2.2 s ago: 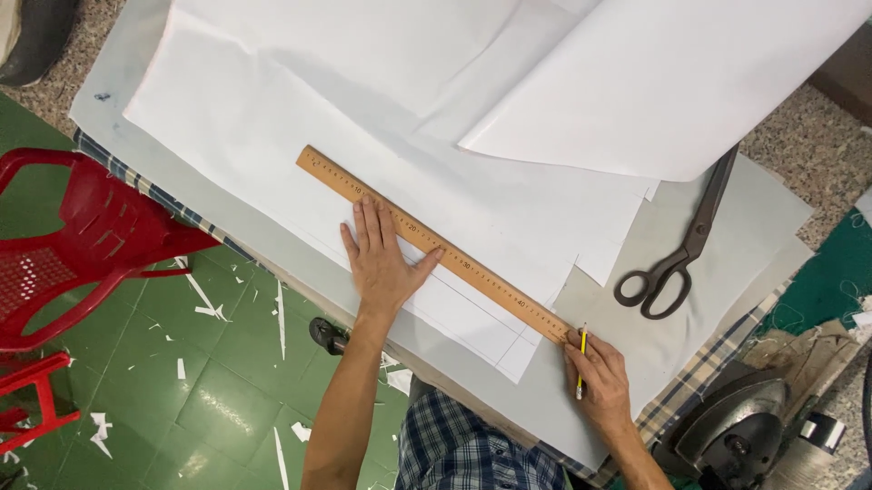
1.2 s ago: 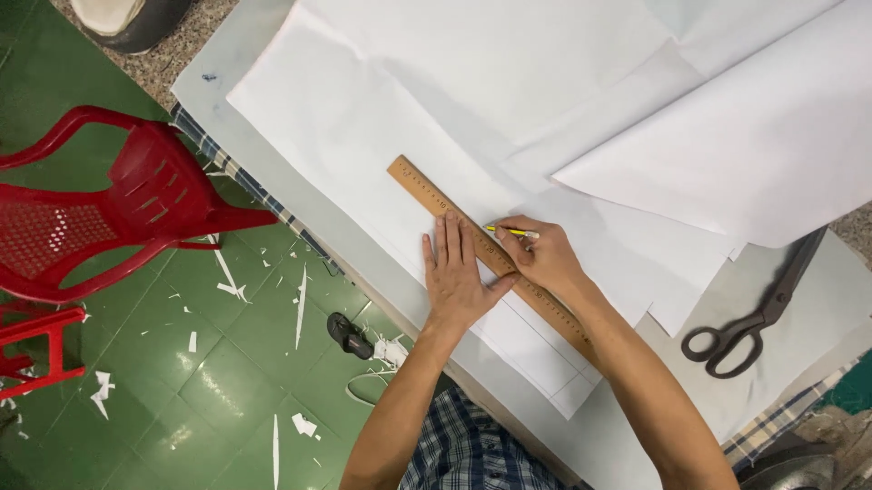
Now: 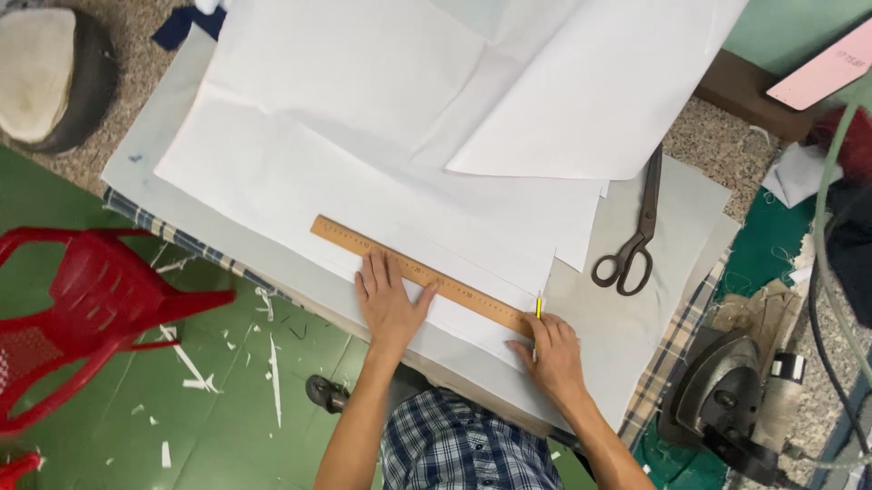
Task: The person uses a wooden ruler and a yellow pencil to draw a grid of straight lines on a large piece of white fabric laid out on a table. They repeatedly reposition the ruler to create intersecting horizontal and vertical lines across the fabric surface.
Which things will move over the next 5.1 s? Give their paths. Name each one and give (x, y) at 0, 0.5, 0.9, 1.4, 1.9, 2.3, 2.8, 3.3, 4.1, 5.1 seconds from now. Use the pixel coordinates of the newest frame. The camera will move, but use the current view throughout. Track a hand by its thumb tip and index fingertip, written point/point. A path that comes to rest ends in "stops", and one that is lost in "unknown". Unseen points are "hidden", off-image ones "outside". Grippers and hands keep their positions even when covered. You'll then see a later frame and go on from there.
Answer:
wooden ruler: (433, 280) (413, 292) (358, 256) (345, 210) (386, 215) (400, 217) (411, 218) stops
yellow pencil: (537, 324) (482, 391) (406, 397) (367, 394) (340, 377) (368, 369) (385, 339) (389, 290) (405, 257) (407, 270)
left hand: (437, 288)/(391, 257) (345, 304)/(356, 285) (360, 320)/(370, 319) (316, 205)/(341, 194) (356, 203)/(364, 200) (363, 205)/(381, 201) (373, 205)/(393, 200) stops
right hand: (514, 341)/(526, 314) (458, 384)/(486, 375) (363, 391)/(410, 382) (362, 381)/(381, 374) (341, 364)/(353, 362) (373, 352)/(377, 347) (389, 322)/(393, 318) (389, 277)/(397, 273) (403, 244)/(404, 243) (405, 255)/(407, 255)

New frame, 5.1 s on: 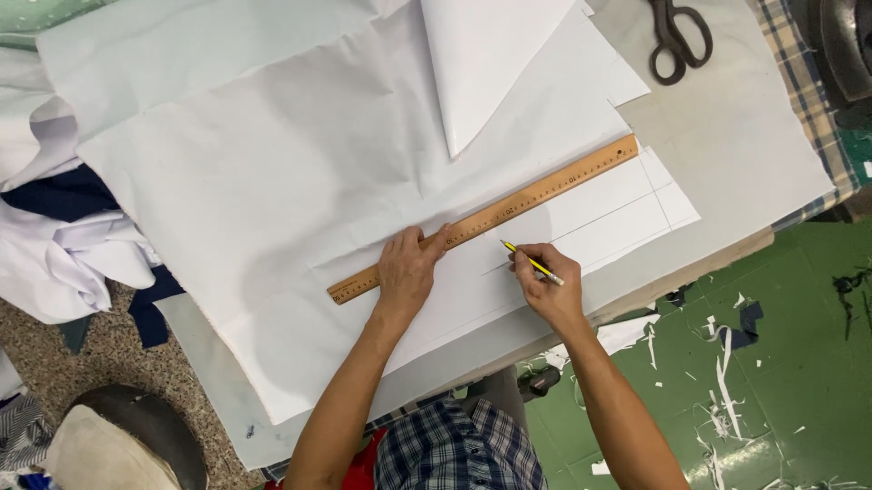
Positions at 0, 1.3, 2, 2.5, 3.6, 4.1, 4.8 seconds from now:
wooden ruler: (482, 220) (497, 255) (497, 255) (487, 253) (527, 354) (531, 360) (533, 359)
yellow pencil: (531, 263) (553, 301) (529, 291) (528, 282) (523, 239) (513, 232) (513, 234)
left hand: (440, 249)/(447, 231) (456, 283)/(465, 263) (456, 281)/(464, 264) (447, 285)/(444, 259) (529, 352)/(502, 323) (533, 357)/(506, 329) (535, 358)/(506, 330)
right hand: (517, 255)/(515, 253) (538, 292)/(536, 288) (514, 283)/(513, 278) (512, 279)/(512, 277) (508, 239)/(506, 236) (498, 235)/(498, 232) (500, 235)/(500, 233)

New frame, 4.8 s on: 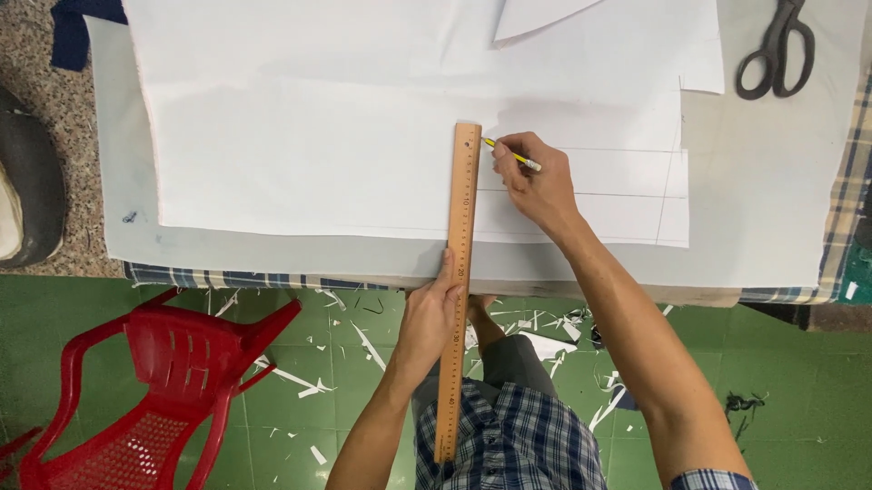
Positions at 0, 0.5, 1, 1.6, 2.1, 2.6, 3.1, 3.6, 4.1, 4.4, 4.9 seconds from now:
wooden ruler: (458, 290) (457, 291) (458, 291) (432, 290) (261, 314) (281, 216) (295, 209) (98, 47) (342, 250) (346, 241) (348, 241)
yellow pencil: (511, 154) (510, 153) (507, 154) (576, 254) (584, 291) (525, 313) (503, 306) (507, 303) (565, 217) (518, 222) (517, 223)
left hand: (460, 289)/(449, 250) (460, 289)/(448, 252) (459, 290)/(447, 252) (436, 291)/(413, 257) (252, 316)/(263, 283) (310, 228)/(329, 210) (294, 216)/(325, 206) (95, 129)/(99, 104) (313, 251)/(324, 255) (321, 242)/(329, 248) (320, 245)/(328, 252)
right hand: (497, 145)/(497, 149) (495, 149)/(496, 150) (496, 150)/(497, 150) (556, 244)/(551, 247) (574, 284)/(567, 277) (512, 298)/(520, 288) (489, 289)/(495, 281) (493, 283)/(501, 278) (540, 214)/(540, 214) (503, 226)/(501, 225) (503, 227)/(505, 229)

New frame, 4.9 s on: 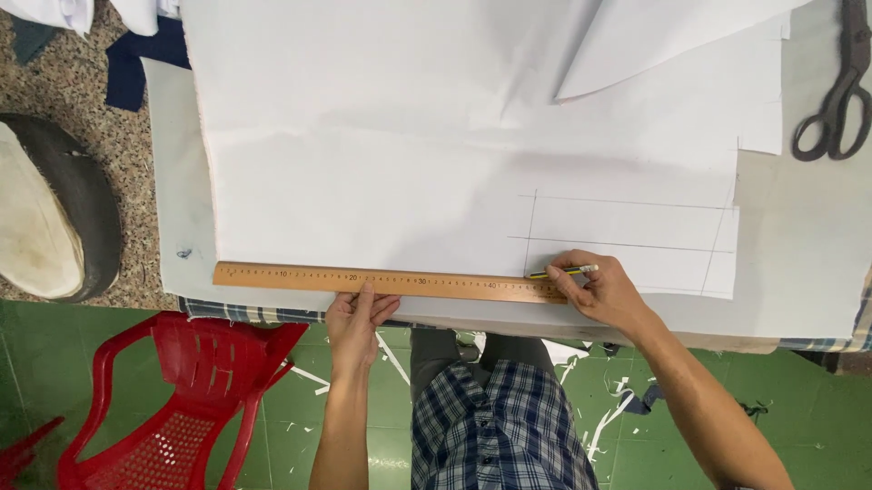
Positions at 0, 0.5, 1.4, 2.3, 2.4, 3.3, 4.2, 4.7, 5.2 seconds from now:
wooden ruler: (395, 283) (395, 282) (360, 276) (289, 180) (298, 210) (303, 149) (349, 252) stops
yellow pencil: (563, 272) (560, 273) (308, 254) (605, 319) (583, 338) (588, 344) (442, 368) (372, 324) (358, 296)
left hand: (367, 284)/(372, 288) (365, 281)/(371, 285) (368, 276)/(376, 272) (253, 203)/(264, 175) (283, 207)/(301, 187) (226, 258)/(246, 233) (309, 262)/(329, 244) (313, 258)/(330, 243) (313, 256)/(329, 241)
right hand: (548, 275)/(550, 276) (546, 275)/(546, 276) (309, 262)/(313, 263) (598, 311)/(584, 314) (574, 327)/(570, 326) (574, 325)/(571, 329) (435, 347)/(436, 342) (359, 303)/(362, 296) (348, 282)/(352, 276)

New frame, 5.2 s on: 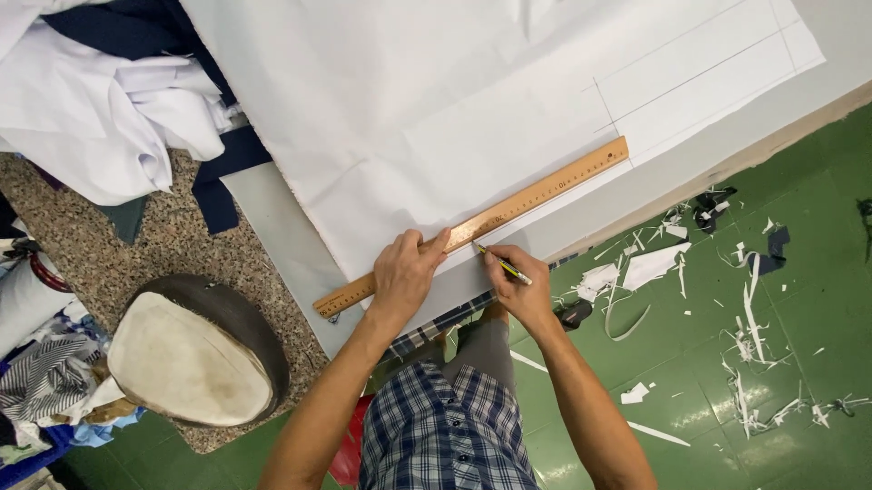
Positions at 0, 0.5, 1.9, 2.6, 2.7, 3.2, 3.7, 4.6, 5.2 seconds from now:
wooden ruler: (470, 229) (471, 228) (425, 156) (427, 156) (427, 155) (424, 155) (390, 252) (480, 282) (479, 282)
yellow pencil: (503, 263) (503, 263) (523, 217) (466, 183) (463, 183) (461, 178) (461, 161) (456, 155) (479, 202)
left hand: (444, 254)/(448, 235) (444, 254)/(448, 237) (401, 181)/(406, 158) (402, 181)/(407, 163) (401, 180)/(408, 160) (400, 177)/(408, 154) (410, 318)/(383, 295) (515, 330)/(486, 315) (515, 328)/(489, 315)
right hand: (488, 256)/(486, 250) (488, 254)/(485, 250) (509, 206)/(502, 205) (448, 179)/(445, 175) (445, 180)/(443, 175) (442, 178)/(442, 175) (448, 166)/(447, 169) (451, 161)/(443, 168) (464, 214)/(458, 208)

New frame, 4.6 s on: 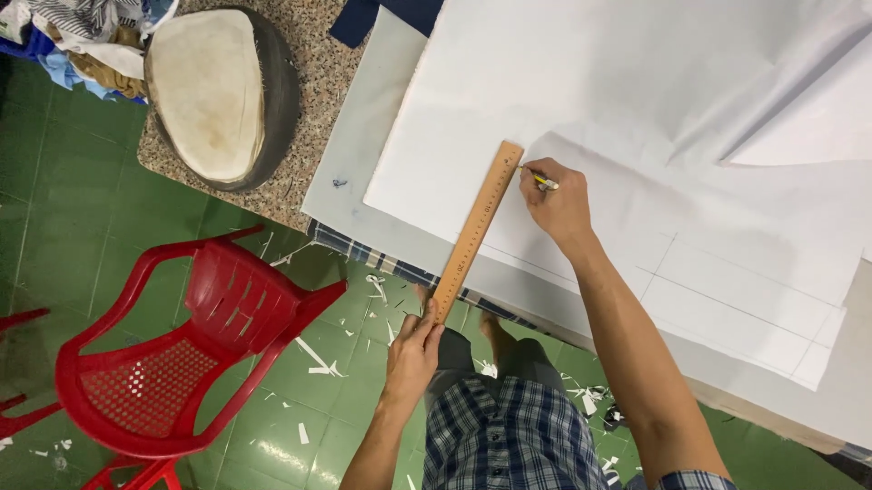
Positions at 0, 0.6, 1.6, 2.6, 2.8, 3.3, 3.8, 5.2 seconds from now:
wooden ruler: (454, 275) (453, 275) (374, 194) (456, 264) (458, 260) (458, 260) stops
yellow pencil: (540, 178) (517, 225) (610, 394) (548, 368) (548, 350) (543, 311) (531, 268) (536, 185)
left hand: (439, 330)/(433, 300) (441, 329)/(434, 302) (381, 216)/(390, 217) (467, 232)/(457, 247) stops
right hand: (532, 179)/(522, 176) (500, 220)/(500, 212) (600, 376)/(601, 363) (541, 350)/(536, 345) (541, 332)/(537, 328) (538, 296)/(532, 293) (525, 255)/(515, 251) (527, 176)/(527, 177)

